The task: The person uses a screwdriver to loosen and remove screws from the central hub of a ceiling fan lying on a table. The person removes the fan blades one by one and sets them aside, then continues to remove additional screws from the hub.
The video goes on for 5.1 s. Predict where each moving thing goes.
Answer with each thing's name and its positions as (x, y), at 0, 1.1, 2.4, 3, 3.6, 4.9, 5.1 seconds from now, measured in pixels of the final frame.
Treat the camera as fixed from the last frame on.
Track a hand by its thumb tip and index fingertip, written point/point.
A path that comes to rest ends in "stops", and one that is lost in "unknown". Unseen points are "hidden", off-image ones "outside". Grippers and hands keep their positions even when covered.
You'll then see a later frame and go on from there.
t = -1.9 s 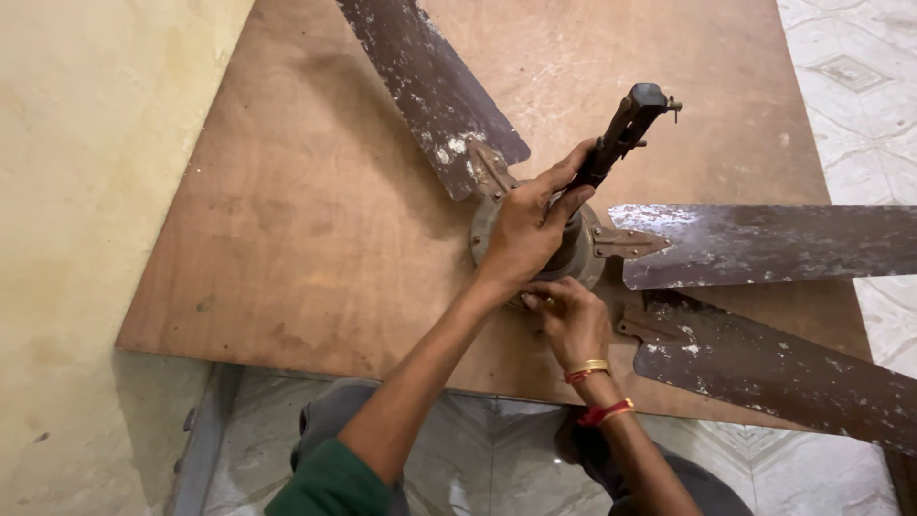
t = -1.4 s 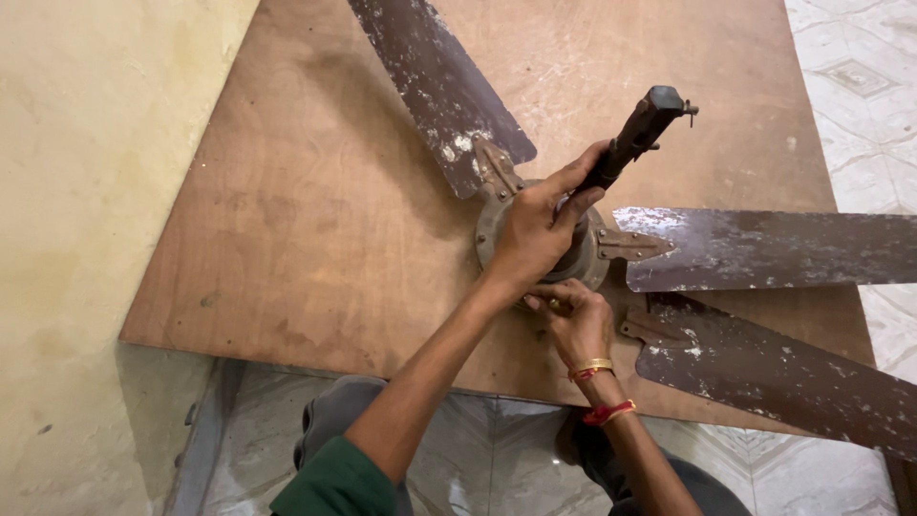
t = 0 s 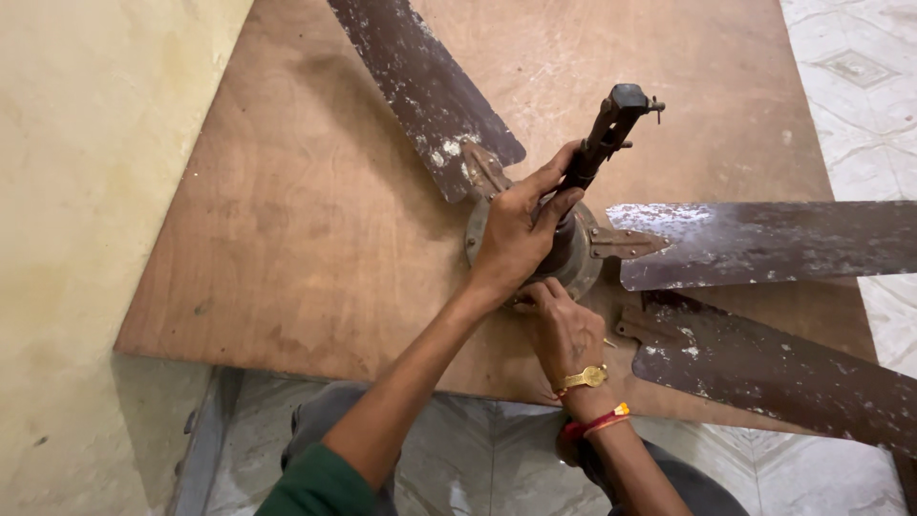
small yellow screwdriver: (606, 341) (611, 333) (577, 303) hidden hidden (624, 334) (622, 329)
left hand: (581, 194)/(573, 140) (587, 198)/(581, 144) (589, 203)/(592, 149) (587, 201)/(589, 145) stops
right hand: (525, 306)/(524, 298) (522, 306)/(525, 290) (549, 306)/(547, 295) (544, 308)/(540, 302) (536, 307)/(537, 299) (515, 302)/(552, 306) (528, 298)/(545, 299)

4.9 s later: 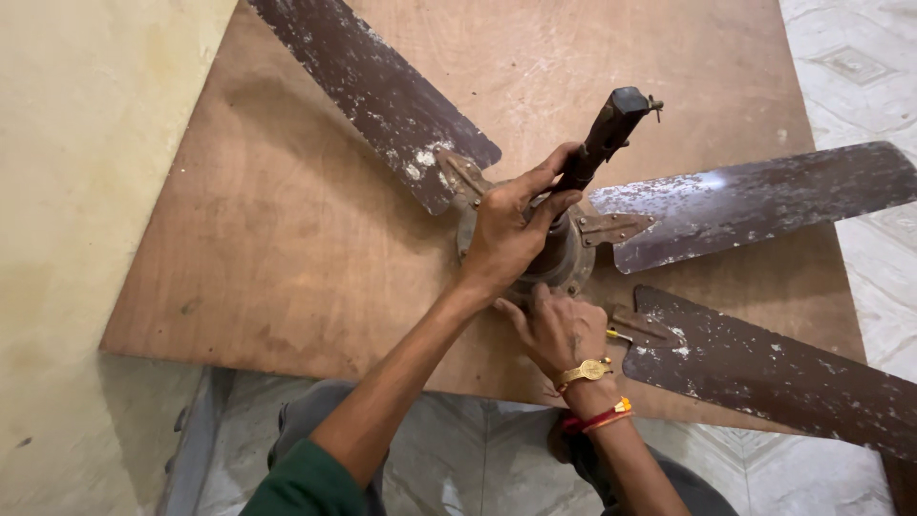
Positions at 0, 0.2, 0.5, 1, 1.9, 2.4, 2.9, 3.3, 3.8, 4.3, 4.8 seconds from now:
brown ceiling fan with downrod: (530, 244) (532, 241) (533, 240) (535, 238) (531, 247) (529, 247) (530, 247) (528, 249) (533, 244) (536, 243) (549, 236)
small yellow screwdriver: (613, 335) (611, 331) (612, 333) (615, 332) (605, 356) (600, 368) (591, 332) (585, 307) (602, 293) hidden hidden
left hand: (577, 195)/(575, 145) (575, 199)/(570, 141) (578, 193)/(571, 135) (578, 194)/(570, 138) (581, 194)/(577, 135) (577, 194)/(574, 136) (578, 184)/(570, 123) (583, 181)/(579, 119) (585, 163)/(582, 108) (586, 166)/(584, 84) (569, 150)/(554, 100)
right hand: (504, 303)/(542, 307) (517, 299)/(534, 300) (509, 302)/(540, 307) (518, 298)/(541, 301) (540, 348)/(569, 349) (536, 332)/(541, 317) (559, 317)/(568, 311) (573, 305)/(581, 303) (590, 291)/(589, 293) (589, 276)/(588, 298) (602, 264)/(593, 269)

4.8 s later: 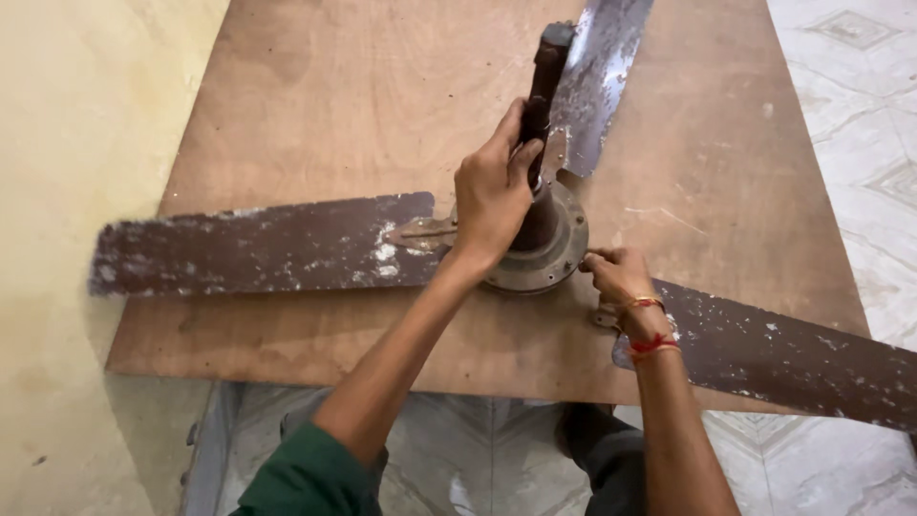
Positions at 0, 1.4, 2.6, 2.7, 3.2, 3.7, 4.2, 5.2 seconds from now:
small yellow screwdriver: hidden hidden hidden hidden hidden (618, 269) (585, 255) (576, 257)
left hand: (536, 145)/(519, 97) (536, 176)/(529, 112) (538, 187)/(532, 114) (534, 185)/(527, 119) (530, 188)/(533, 123) (537, 184)/(540, 123) (541, 181)/(536, 120) (546, 181)/(538, 117)
right hand: (585, 255)/(577, 261) (581, 270)/(562, 268) (553, 266)/(575, 276) (546, 274)/(579, 282) (552, 278)/(571, 275) (626, 245)/(619, 235) (593, 242)/(604, 227) (564, 249)/(581, 210)

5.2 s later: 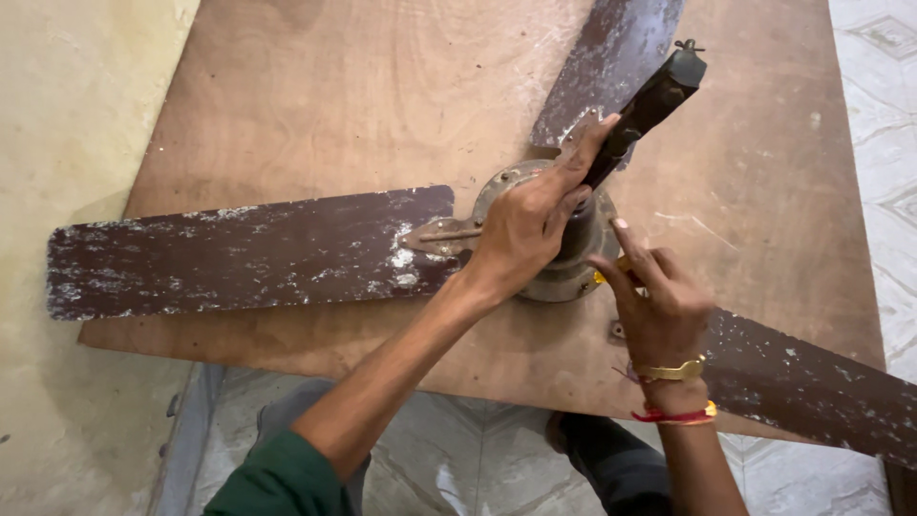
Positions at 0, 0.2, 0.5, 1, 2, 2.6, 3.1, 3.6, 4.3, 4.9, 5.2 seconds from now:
right hand: (595, 262)/(620, 222) (615, 256)/(626, 211) (604, 259)/(612, 222) (613, 256)/(622, 231) (608, 262)/(619, 225) (606, 266)/(619, 226) (612, 266)/(620, 226) (604, 268)/(620, 227) (606, 267)/(619, 226) (603, 267)/(615, 222) (611, 264)/(616, 251)

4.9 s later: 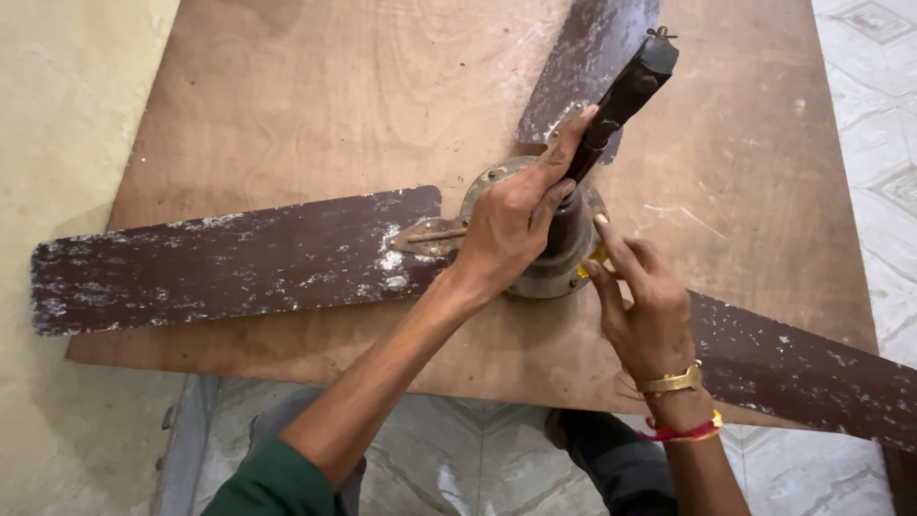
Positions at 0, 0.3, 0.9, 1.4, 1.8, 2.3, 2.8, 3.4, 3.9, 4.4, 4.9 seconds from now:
small yellow screwdriver: (592, 262) (592, 270) (633, 251) (617, 257) (612, 261) (613, 260) (607, 261) stops
right hand: (590, 264)/(600, 219) (599, 261)/(604, 248) (649, 245)/(657, 213) (636, 251)/(628, 214) (632, 254)/(619, 217) (635, 253)/(622, 216) (615, 249)/(621, 212) (625, 247)/(630, 212) (602, 253)/(615, 213) (609, 245)/(615, 211) (608, 252)/(617, 204)

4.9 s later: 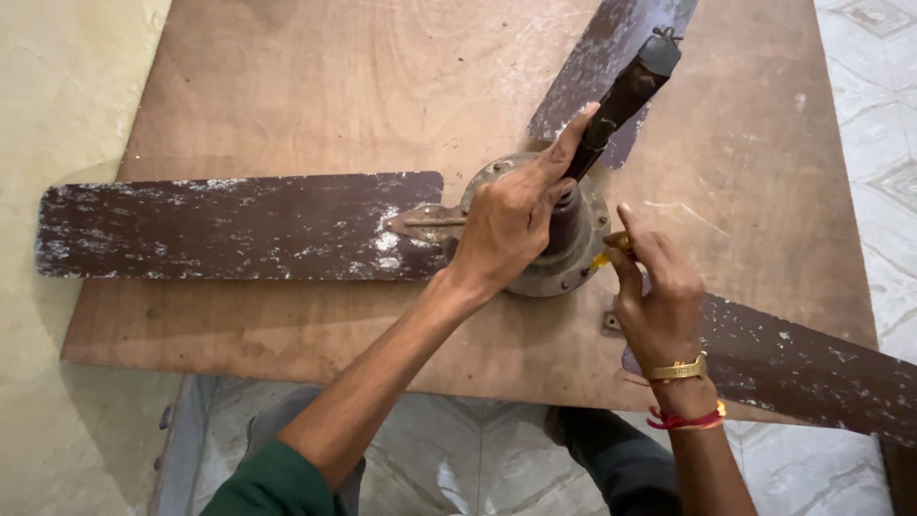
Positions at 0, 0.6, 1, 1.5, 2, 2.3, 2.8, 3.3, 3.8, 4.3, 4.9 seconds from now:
small yellow screwdriver: (605, 257) (603, 257) (606, 262) (600, 260) (585, 267) (566, 273) (691, 253) (669, 267) (626, 248) stops
left hand: (566, 180)/(576, 115) (555, 178)/(580, 117) (563, 182)/(577, 117) (558, 187)/(579, 123) (564, 189)/(583, 127) (564, 186)/(571, 116) (563, 182)/(572, 123) (573, 193)/(585, 131) stops
right hand: (608, 247)/(616, 198) (601, 255)/(614, 214) (604, 258)/(620, 248) (594, 254)/(624, 250) (576, 253)/(608, 251) (557, 255)/(586, 258) (713, 234)/(722, 225) (687, 243)/(690, 239) (637, 234)/(651, 226) (632, 234)/(648, 227) (640, 232)/(640, 222)

